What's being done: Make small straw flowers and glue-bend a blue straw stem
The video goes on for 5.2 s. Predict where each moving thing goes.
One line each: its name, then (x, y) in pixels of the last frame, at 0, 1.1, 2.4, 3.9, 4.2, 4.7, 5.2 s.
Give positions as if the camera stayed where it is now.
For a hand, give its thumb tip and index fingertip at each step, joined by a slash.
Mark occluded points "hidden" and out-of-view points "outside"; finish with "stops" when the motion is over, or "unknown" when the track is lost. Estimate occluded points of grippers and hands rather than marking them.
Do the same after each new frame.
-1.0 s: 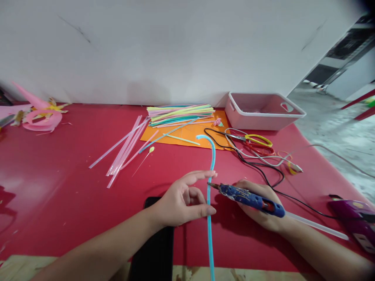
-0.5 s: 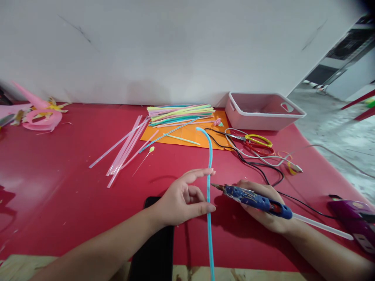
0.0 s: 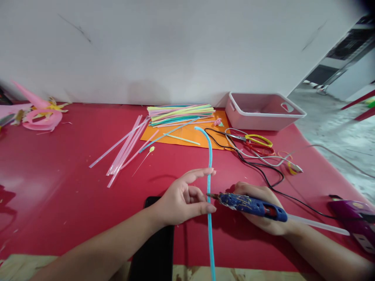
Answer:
blue hot glue gun: (251, 205) (251, 200) (251, 204) (253, 200) (257, 201) (250, 205) (250, 203)
left hand: (218, 213)/(210, 172) (219, 215)/(213, 173) (219, 217)/(212, 174) (216, 222)/(217, 179) (217, 213)/(209, 173) (219, 216)/(214, 173) (219, 219)/(216, 175)
right hand: (242, 208)/(234, 204) (239, 200)/(235, 197) (241, 206)/(235, 203) (242, 202)/(236, 197) (242, 202)/(240, 201) (242, 207)/(236, 207) (241, 205)/(236, 202)

